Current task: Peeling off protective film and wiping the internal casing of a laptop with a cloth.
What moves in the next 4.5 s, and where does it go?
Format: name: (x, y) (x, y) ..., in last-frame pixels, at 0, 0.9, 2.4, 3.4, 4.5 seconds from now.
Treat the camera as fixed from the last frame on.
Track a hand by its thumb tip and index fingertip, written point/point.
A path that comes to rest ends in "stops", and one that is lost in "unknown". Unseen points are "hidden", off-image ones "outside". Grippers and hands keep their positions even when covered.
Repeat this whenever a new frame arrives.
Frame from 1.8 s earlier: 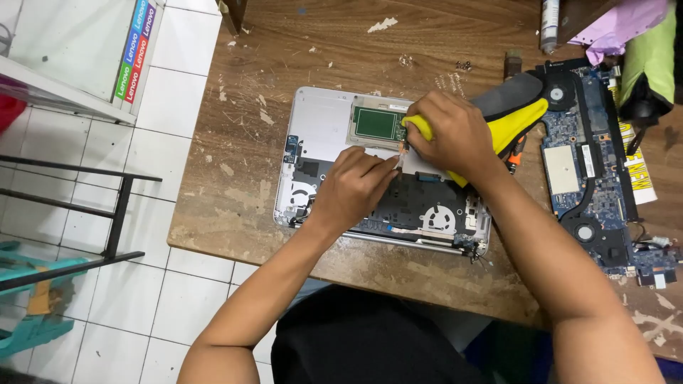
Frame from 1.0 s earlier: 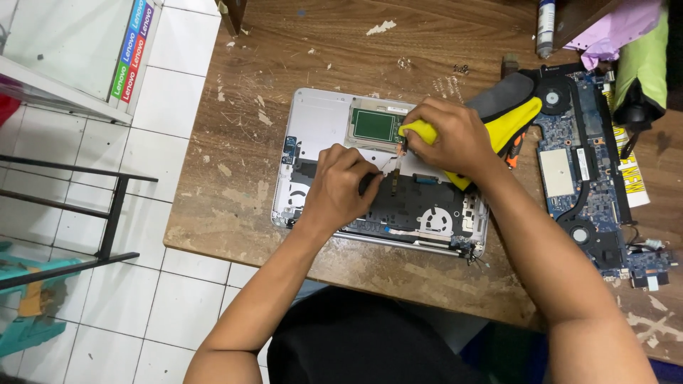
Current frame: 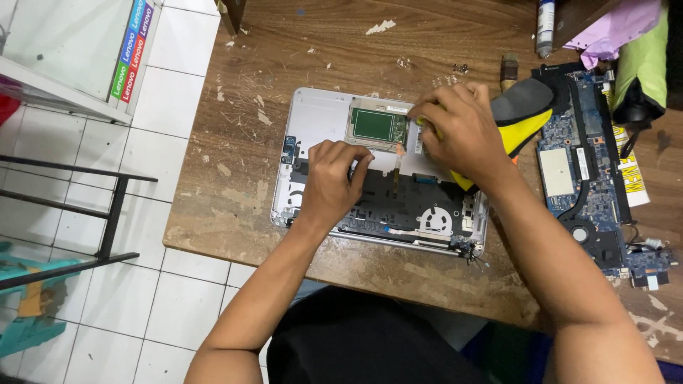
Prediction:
yellow cloth with grey and black trim: (512, 119) (526, 113) stops
thin white ribbon cable with blue tip: (382, 153) (382, 147) (382, 146) (380, 145) (405, 139)
right hand: (426, 126)/(417, 119) (419, 133)/(413, 124) (402, 152)/(402, 141) (390, 143)/(390, 137) (401, 140)/(397, 138)

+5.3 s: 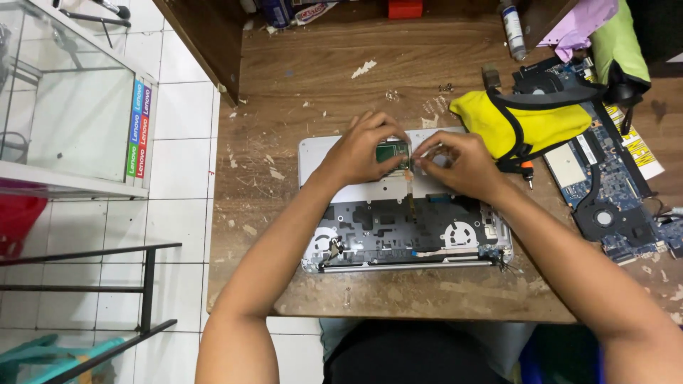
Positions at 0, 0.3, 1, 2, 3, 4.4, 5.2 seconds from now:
thin white ribbon cable with blue tip: (429, 153) (419, 163) (429, 156) (439, 146) (431, 151) (430, 156) (432, 159)
left hand: (402, 161)/(403, 142) (404, 165)/(404, 146) (404, 166)/(405, 148) (403, 161)/(405, 146) (406, 164)/(405, 160) (399, 157)/(402, 149) (404, 164)/(402, 152)
right hand: (421, 163)/(418, 155) (415, 166)/(415, 163) (420, 166)/(417, 154) (424, 162)/(427, 143) (422, 160)/(422, 144) (424, 159)/(428, 130) (425, 164)/(428, 137)

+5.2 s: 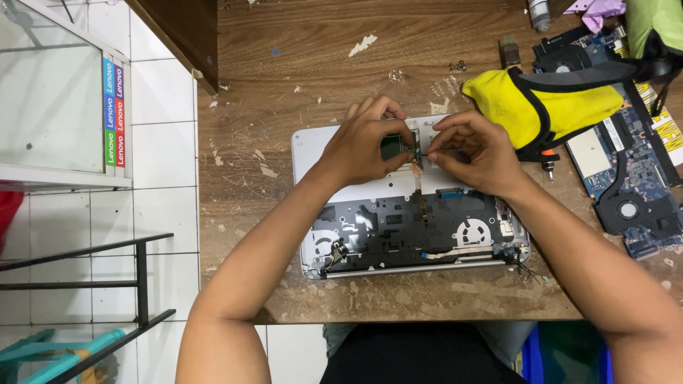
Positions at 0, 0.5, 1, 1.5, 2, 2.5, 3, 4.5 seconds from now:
thin white ribbon cable with blue tip: (440, 154) (446, 156) (445, 155) (441, 157) (439, 160) (433, 171) (431, 171) (420, 166)
right hand: (432, 158)/(435, 128) (430, 163)/(432, 129) (431, 161)/(433, 126) (428, 163)/(429, 134) (425, 164)/(426, 156) (417, 172)/(419, 170) (417, 169)/(416, 165) (408, 165)/(407, 162)

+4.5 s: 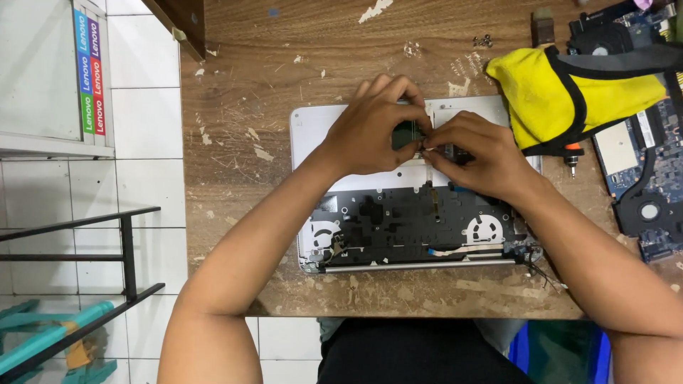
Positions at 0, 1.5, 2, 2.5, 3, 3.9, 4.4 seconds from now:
thin white ribbon cable with blue tip: (439, 153) (443, 150) (442, 150) (440, 150) (438, 148) (443, 132) (443, 135)
left hand: (414, 147)/(424, 136) (412, 142)/(423, 133) (416, 145)/(423, 134) (416, 146)/(423, 133) (415, 147)/(418, 138) (407, 145)/(411, 144) (407, 145)/(411, 144)

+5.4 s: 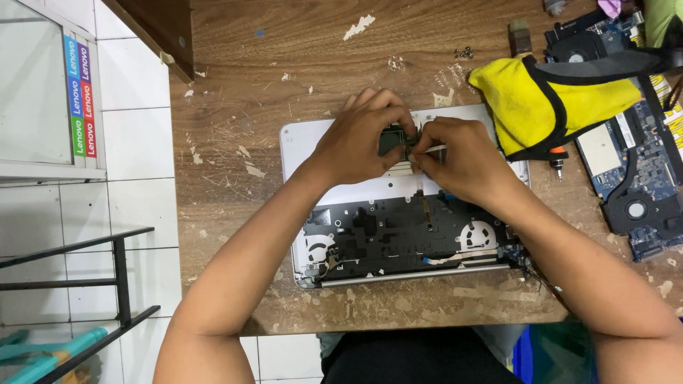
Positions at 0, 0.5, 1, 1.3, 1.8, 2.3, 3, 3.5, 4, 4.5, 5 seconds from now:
thin white ribbon cable with blue tip: (433, 149) (435, 146) (433, 147) (422, 154) (424, 169) (421, 171) (416, 179) stops
left hand: (400, 151)/(409, 139) (407, 151)/(410, 130) (408, 151)/(409, 131) (407, 151)/(409, 132) (409, 151)/(410, 132) (407, 154)/(413, 130) (406, 149)/(411, 131) (411, 159)/(411, 134) (410, 162)/(411, 142) (407, 161)/(423, 115) (407, 160)/(429, 112)
right hand: (418, 160)/(417, 156) (419, 161)/(420, 156) (421, 169)/(417, 156) (417, 167)/(415, 157) (415, 167)/(417, 169) (415, 173)/(421, 166) (417, 186)/(417, 186) (415, 187)/(414, 183) (417, 185)/(415, 180) (417, 150)/(415, 150) (415, 152)/(415, 151)

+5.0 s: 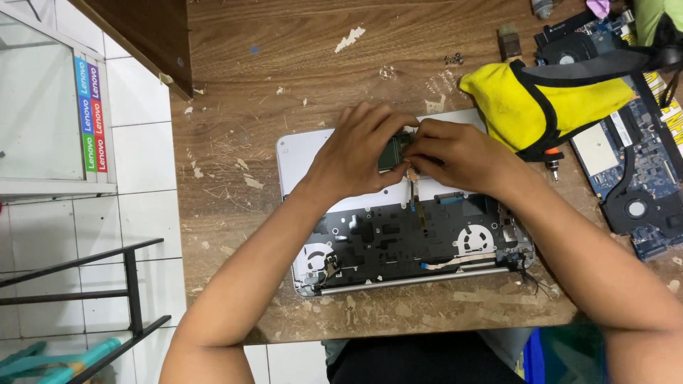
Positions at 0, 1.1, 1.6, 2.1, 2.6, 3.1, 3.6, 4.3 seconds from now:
yellow cloth with grey and black trim: (543, 105) (543, 105) (543, 105) (543, 105) (543, 105) (543, 105) (543, 105) (576, 95)
left hand: (401, 166)/(419, 119) (402, 165)/(415, 125) (403, 165)/(416, 126) (406, 164)/(413, 128) (404, 163)/(410, 130) (407, 166)/(412, 131) (391, 163)/(413, 125) (384, 155)/(407, 132)
right hand: (408, 158)/(408, 158) (416, 161)/(406, 159) (417, 160)/(407, 158) (420, 164)/(414, 167) (418, 162)/(415, 169) (418, 163)/(421, 171) (417, 165)/(419, 168) (457, 97)/(464, 73)

